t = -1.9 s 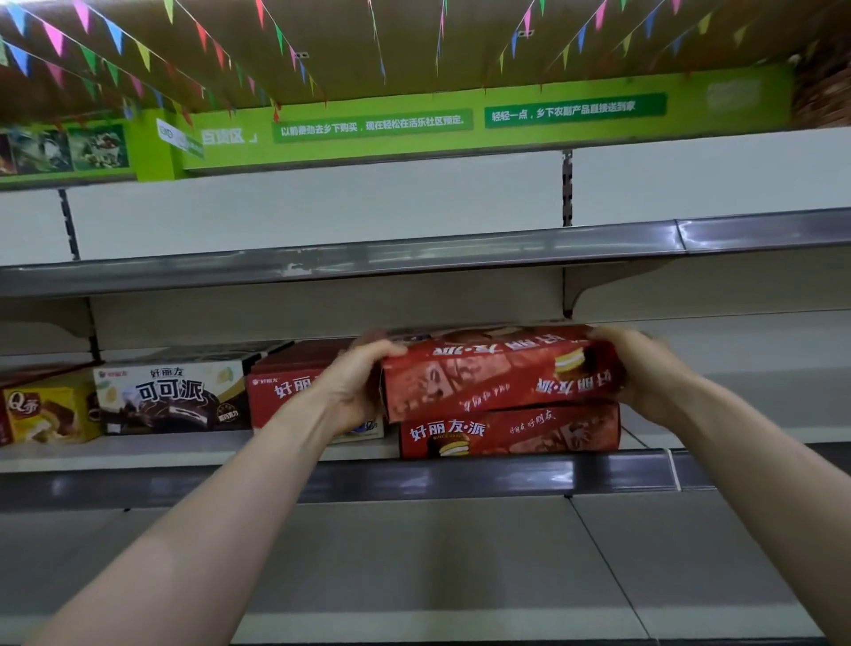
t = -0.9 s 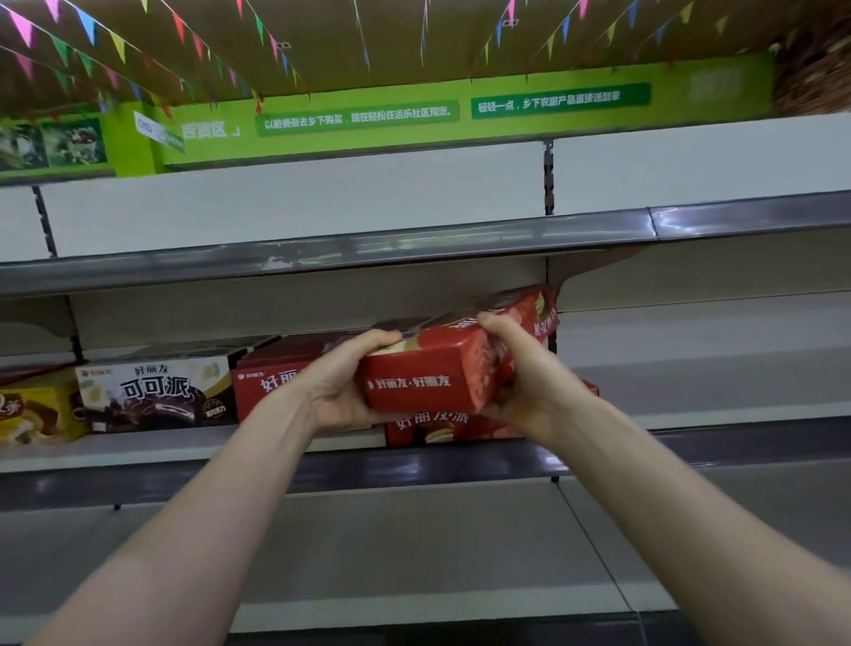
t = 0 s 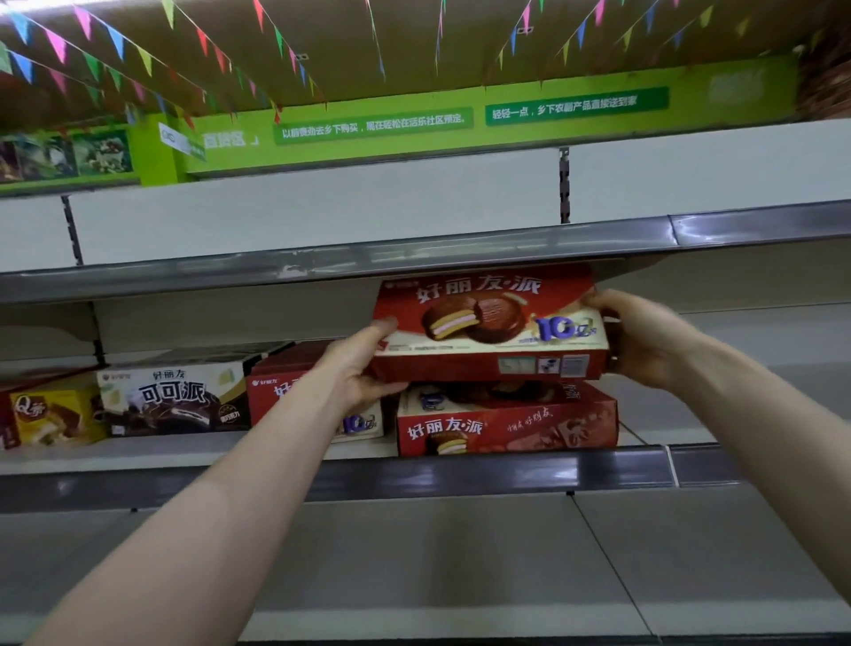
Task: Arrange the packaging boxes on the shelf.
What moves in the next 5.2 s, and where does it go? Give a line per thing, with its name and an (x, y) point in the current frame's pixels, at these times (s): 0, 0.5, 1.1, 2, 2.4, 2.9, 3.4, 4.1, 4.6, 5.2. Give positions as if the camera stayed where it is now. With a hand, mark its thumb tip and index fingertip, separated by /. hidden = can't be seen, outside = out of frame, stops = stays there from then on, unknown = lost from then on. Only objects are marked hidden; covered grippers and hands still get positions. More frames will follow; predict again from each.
large red Choco Pie box: (489, 324) (494, 332) (493, 337) (492, 330) (491, 323) (492, 327) (496, 343) hidden hidden hidden
large red Choco Pie box: (508, 424) (508, 424) (508, 424) (501, 411) (485, 395) (484, 401) (501, 397) (505, 401) (493, 396) (488, 397)
left hand: (404, 322)/(393, 336) (424, 341)/(414, 311) (450, 350)/(435, 284) (476, 355)/(465, 283) (474, 352)/(468, 280) (473, 356)/(465, 283) (467, 362)/(474, 315) (438, 384)/(426, 340) (474, 412)/(458, 330) (466, 406)/(465, 332)
right hand: (579, 304)/(572, 313) (572, 335)/(571, 297) (543, 352)/(550, 338) (488, 390)/(486, 378) (490, 377)/(493, 346) (501, 428)/(483, 379) (507, 430)/(480, 373) (504, 379)/(490, 336) (534, 381)/(565, 324) (573, 327)/(580, 321)

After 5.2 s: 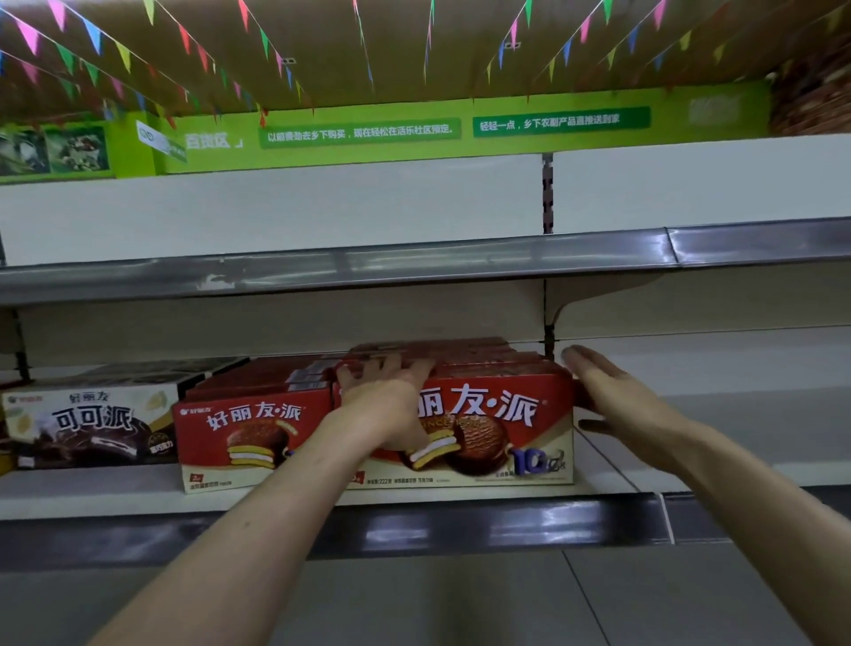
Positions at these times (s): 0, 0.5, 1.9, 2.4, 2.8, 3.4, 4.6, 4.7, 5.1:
large red Choco Pie box: (459, 429) (452, 436) (441, 440) (447, 433) stops
left hand: (433, 442)/(434, 354) (422, 444)/(416, 351) (412, 436)/(394, 345) (263, 455)/(255, 375) (264, 446)/(259, 366) (355, 403)/(354, 365) (330, 436)/(302, 335) (269, 432)/(233, 341) (238, 436)/(218, 366)
right hand: (555, 352)/(563, 343) (526, 320)/(517, 352) (387, 400)/(393, 372) (400, 434)/(401, 355) (382, 425)/(402, 352) (499, 355)/(523, 352) (377, 390)/(403, 341) (323, 395)/(335, 340) (231, 467)/(228, 442)

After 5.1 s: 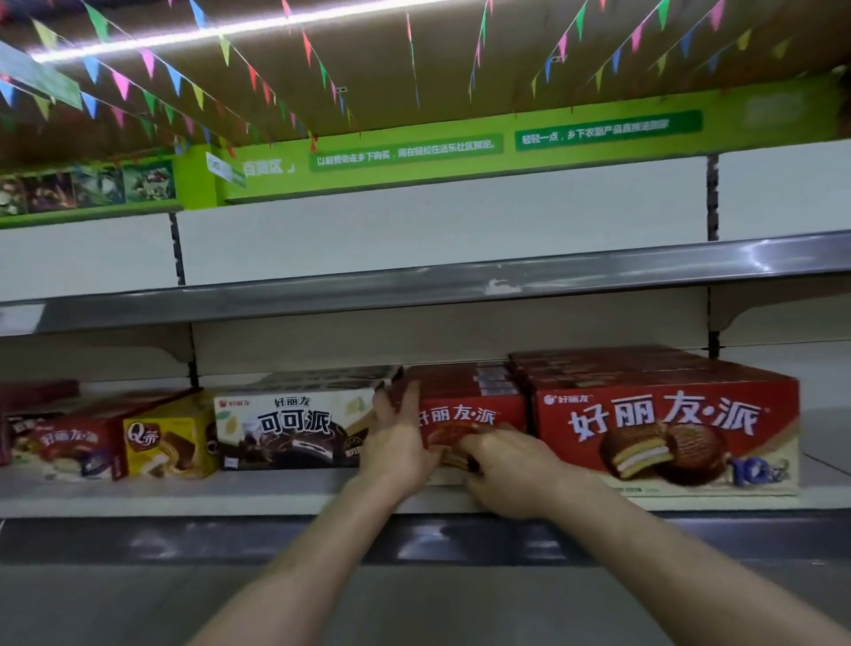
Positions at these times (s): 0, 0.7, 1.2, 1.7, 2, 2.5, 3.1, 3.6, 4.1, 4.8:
medium red Choco Pie box: (463, 429) (458, 436) (471, 431) (467, 434) (495, 435) stops
small yellow Q cake box: (165, 446) (165, 446) (165, 446) (165, 446) (165, 446) (165, 446) (165, 446) (165, 446) (138, 448) (122, 447)
left hand: (446, 439)/(416, 371) (396, 370)/(407, 383) (433, 387)/(407, 360) (422, 451)/(431, 371) (333, 426)/(325, 354) (264, 421)/(247, 392) (308, 450)/(293, 373) (302, 452)/(293, 378) (149, 452)/(161, 385) (192, 370)/(202, 377)
right hand: (463, 469)/(444, 445) (452, 461)/(453, 453) (455, 463)/(454, 450) (485, 477)/(456, 457) (381, 440)/(370, 421) (341, 421)/(337, 380) (310, 438)/(318, 369) (318, 446)/(322, 373) (152, 442)/(168, 404) (170, 427)/(161, 434)

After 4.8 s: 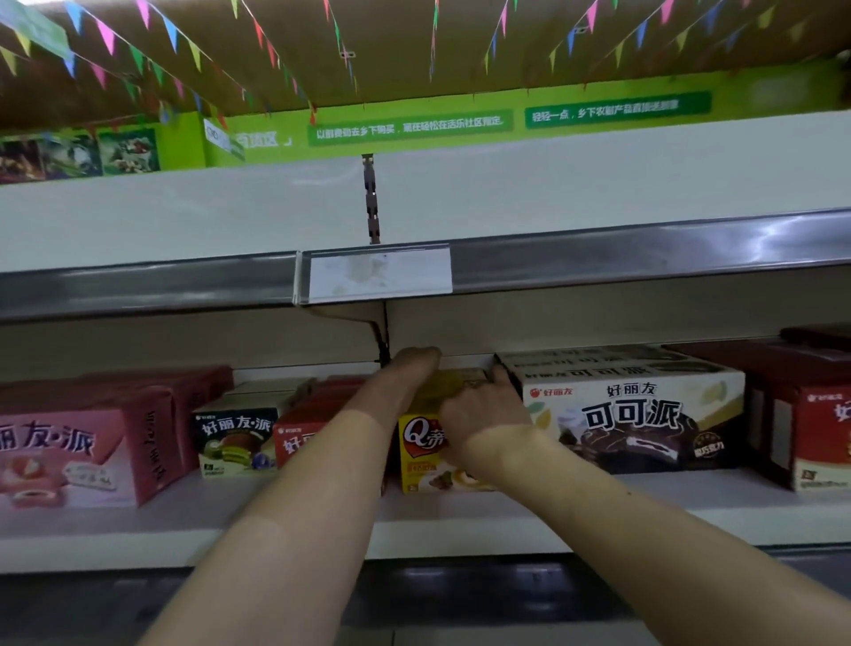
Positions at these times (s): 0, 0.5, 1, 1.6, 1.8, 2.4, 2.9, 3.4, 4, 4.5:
small yellow Q cake box: (436, 453) (452, 450) (439, 451) (452, 446) stops
small red Choco Pie box: (299, 442) (299, 442) (351, 452) (341, 456) (344, 457) (376, 456) (366, 458) (371, 458) (333, 458) (333, 458)
left hand: (435, 350)/(438, 360) (453, 345)/(446, 362) (403, 330)/(410, 345) (312, 339)/(326, 359) (332, 339)/(337, 360) (359, 351)/(372, 380) (367, 339)/(362, 365) (407, 456)/(408, 380) (242, 359)/(241, 360) (250, 382)/(252, 390)
right hand: (449, 424)/(466, 434) (470, 427)/(484, 433) (425, 453)/(437, 404) (325, 455)/(345, 397) (335, 446)/(348, 399) (374, 449)/(380, 390) (356, 427)/(378, 386) (383, 425)/(406, 378) (250, 374)/(270, 352) (250, 434)/(268, 410)

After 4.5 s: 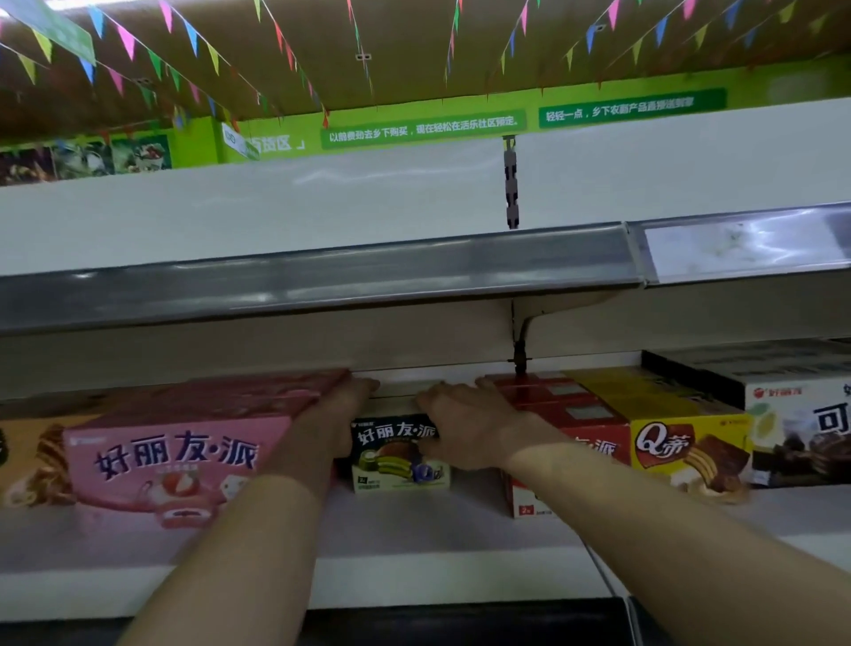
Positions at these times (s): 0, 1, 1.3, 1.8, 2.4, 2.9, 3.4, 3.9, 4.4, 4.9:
small dark green matcha pie box: (399, 452) (456, 448) (428, 433) (442, 441) (442, 441) (442, 441) (442, 441) (442, 441) (442, 441) hidden
pink strawberry pie box: (173, 470) (173, 470) (173, 470) (173, 470) (173, 470) (222, 468) (254, 468) (253, 466) (281, 445) (281, 445)
left hand: (385, 385)/(381, 394) (524, 391)/(498, 373) (568, 466)/(537, 390) (401, 455)/(371, 364) (191, 456)/(157, 355) (137, 456)/(153, 415) (193, 461)/(195, 388) (177, 460)/(172, 391) (40, 479)/(25, 385) (6, 475)/(28, 383)
right hand: (415, 443)/(418, 415) (533, 478)/(515, 386) (607, 489)/(587, 383) (440, 499)/(421, 381) (194, 403)/(266, 359) (255, 394)/(261, 405) (255, 385)/(273, 398) (202, 378)/(238, 358) (60, 420)/(101, 383) (28, 447)/(54, 387)

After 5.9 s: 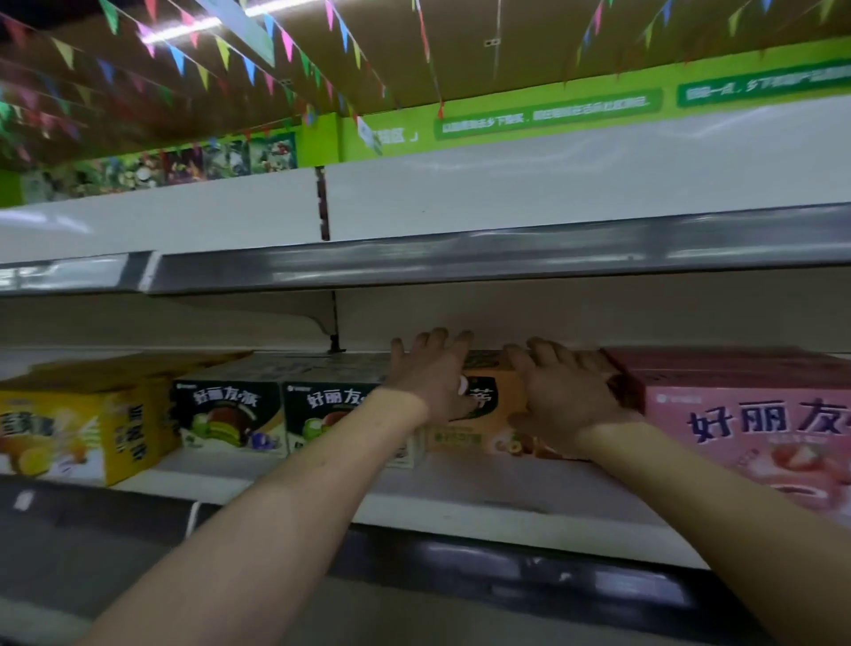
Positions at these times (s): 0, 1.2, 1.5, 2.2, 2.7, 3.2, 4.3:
left hand: (480, 398)/(471, 323) (281, 428)/(308, 358) (284, 425)/(310, 358) (345, 420)/(352, 357) (321, 412)/(331, 342) (160, 388)/(174, 327) (10, 362)/(28, 334)
right hand: (505, 412)/(505, 338) (302, 421)/(333, 357) (298, 415)/(325, 359) (376, 369)/(396, 372) (330, 397)/(364, 354) (135, 398)/(182, 346) (4, 423)/(76, 368)

